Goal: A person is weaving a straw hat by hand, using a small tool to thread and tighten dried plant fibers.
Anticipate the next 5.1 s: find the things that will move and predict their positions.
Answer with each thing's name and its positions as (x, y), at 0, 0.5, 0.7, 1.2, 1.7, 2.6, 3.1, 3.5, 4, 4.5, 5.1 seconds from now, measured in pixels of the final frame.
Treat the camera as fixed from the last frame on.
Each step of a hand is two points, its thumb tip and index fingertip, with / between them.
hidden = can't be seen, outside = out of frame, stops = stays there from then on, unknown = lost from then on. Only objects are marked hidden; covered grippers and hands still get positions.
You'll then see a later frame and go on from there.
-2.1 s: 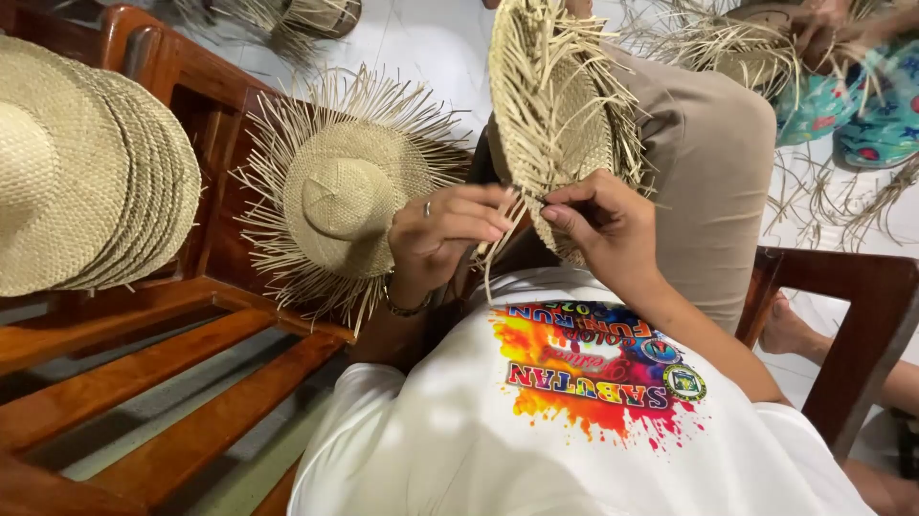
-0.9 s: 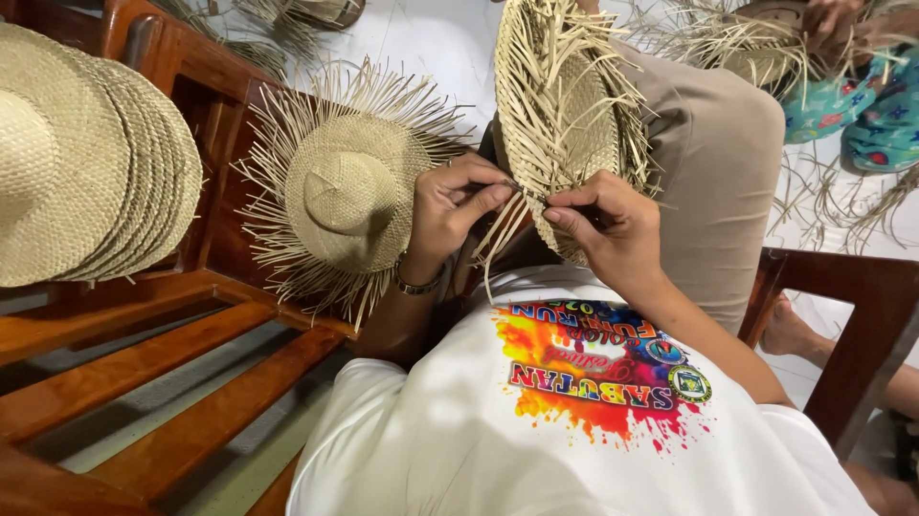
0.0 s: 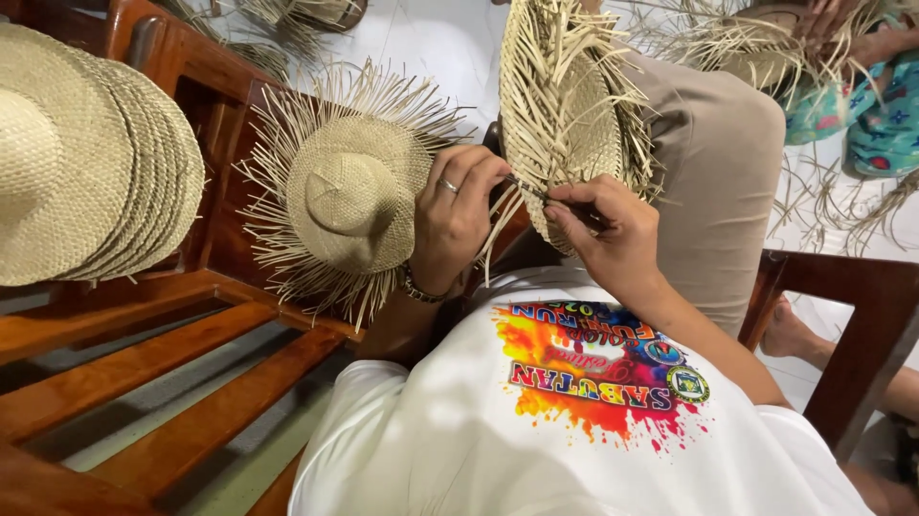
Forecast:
small thin metal weaving tool: (540, 193) (538, 184) (543, 187) (563, 213) (579, 233) (589, 243) (583, 232) (586, 198) (645, 161) (598, 146) (586, 155)
left hand: (501, 165)/(508, 164) (510, 206)/(501, 189) (525, 186)/(524, 178) (522, 181)/(525, 180) (513, 176)/(516, 163) (504, 176)/(499, 156) (510, 181)/(503, 161) (512, 183)/(508, 174) (507, 191)/(510, 178) (506, 211)/(512, 218) (510, 192)/(517, 185)
right hand: (549, 206)/(556, 195) (560, 202)/(559, 187) (559, 205)/(560, 192) (575, 233)/(576, 218) (580, 245)/(585, 243) (595, 254)/(598, 247) (590, 250)/(600, 240) (591, 232)/(592, 203) (626, 187)/(597, 175) (566, 178)/(579, 184) (554, 182)/(562, 177)

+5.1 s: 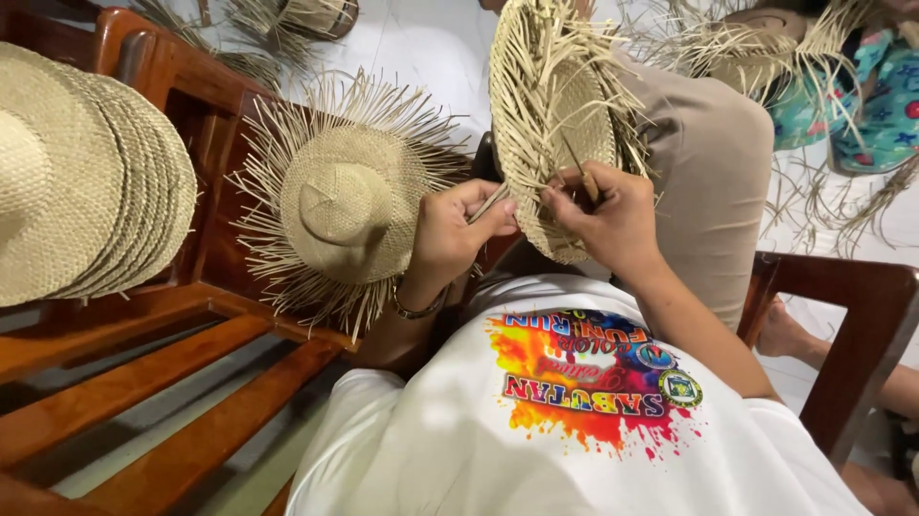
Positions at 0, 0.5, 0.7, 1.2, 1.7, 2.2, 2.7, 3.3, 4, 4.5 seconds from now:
small thin metal weaving tool: (580, 166) (542, 210) (543, 208) (541, 211) (540, 209) (533, 207) (529, 204) (526, 202) (532, 224) (544, 219)
left hand: (506, 205)/(513, 197) (509, 202)/(514, 197) (507, 201)/(512, 196) (506, 204)/(511, 198) (506, 204)/(509, 201) (505, 204)/(510, 203) (503, 198)/(508, 198) (496, 193)/(510, 199) (501, 195)/(503, 215) (512, 203)/(521, 202)
right hand: (549, 193)/(557, 188) (575, 237)/(552, 214) (585, 237)/(557, 217) (576, 233)/(552, 216) (576, 229)/(554, 213) (565, 235)/(545, 218) (567, 229)/(538, 216) (556, 230)/(537, 215) (568, 232)/(540, 233) (555, 229)/(550, 198)

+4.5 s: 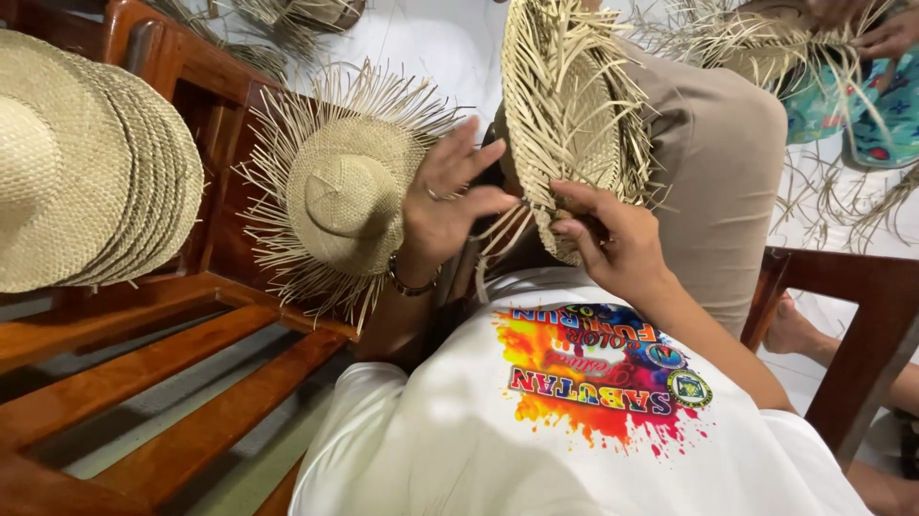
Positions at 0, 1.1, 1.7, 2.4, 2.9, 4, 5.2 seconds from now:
small thin metal weaving tool: (549, 211) (564, 199) (560, 198) (557, 201) (555, 197) (555, 201) (549, 196)
left hand: (516, 194)/(526, 192) (461, 173)/(480, 159) (521, 214)/(540, 218) (523, 196)/(523, 188) (523, 190)/(523, 182) (516, 182)/(529, 176) (530, 205)/(521, 191)
right hand: (560, 222)/(556, 189) (573, 209)/(582, 165) (571, 209)/(578, 162) (567, 214)/(574, 166) (570, 209)/(579, 159) (560, 212)/(568, 164) (560, 215)/(601, 174)

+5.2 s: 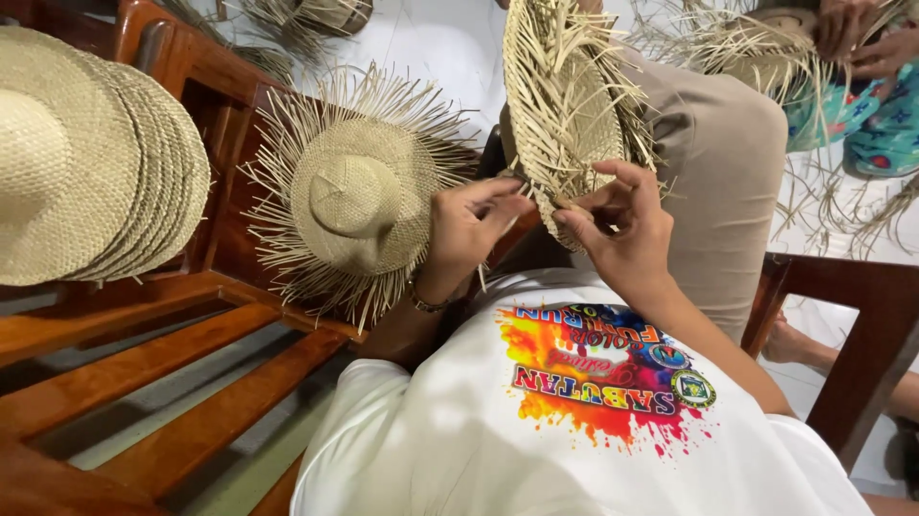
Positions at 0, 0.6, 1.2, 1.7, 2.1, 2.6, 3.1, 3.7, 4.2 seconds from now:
small thin metal weaving tool: (549, 193) (553, 198) (575, 217) (585, 229) (590, 234) (573, 221) (555, 207) stops
left hand: (530, 202)/(521, 188) (527, 183)/(528, 183) (509, 177)/(510, 166) (505, 178)/(506, 171) (516, 181)/(516, 175) (514, 184)/(524, 184) (519, 199)/(520, 184) (524, 206)/(521, 189) (520, 199)/(518, 182)
right hand: (560, 213)/(601, 171) (578, 219)/(576, 210) (597, 237)/(600, 226) (601, 246)/(609, 227) (586, 244)/(581, 214) (609, 209)/(611, 170) (594, 237)/(570, 220) (596, 241)/(570, 219) (588, 233)/(568, 215)

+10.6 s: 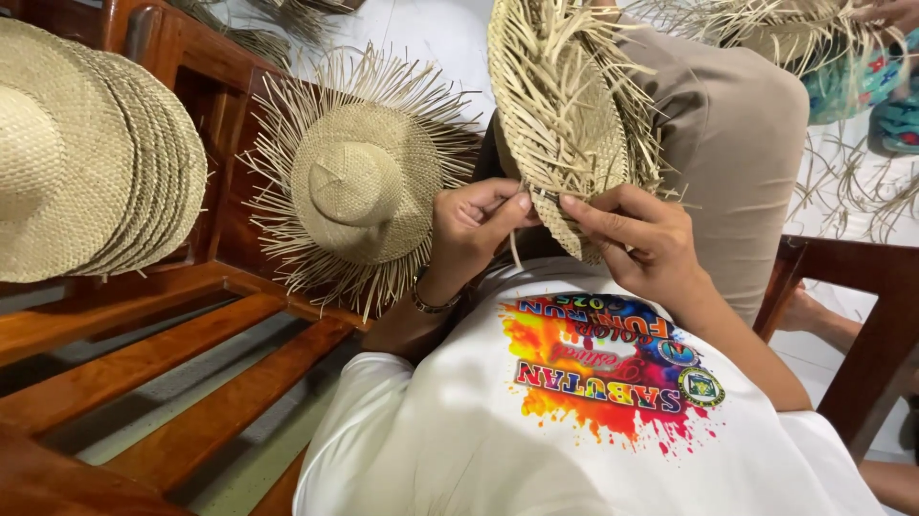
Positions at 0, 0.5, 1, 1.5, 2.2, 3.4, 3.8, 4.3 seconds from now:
small thin metal weaving tool: (550, 195) (541, 217) (546, 204) (549, 194) (547, 197) (551, 194) (547, 191) (552, 173)
left hand: (526, 200)/(536, 198) (522, 195)/(529, 201) (509, 197)/(533, 200) (513, 200)/(513, 205) (523, 189)/(518, 181) (517, 172)/(525, 169) (516, 171)/(509, 170) (489, 165)/(465, 161)
right hand: (586, 216)/(563, 204) (577, 234)/(551, 226) (579, 223)/(560, 209) (568, 212)/(556, 199) (571, 215)/(559, 202) (569, 216)/(565, 194) (567, 213)/(562, 203) (573, 193)/(569, 182)

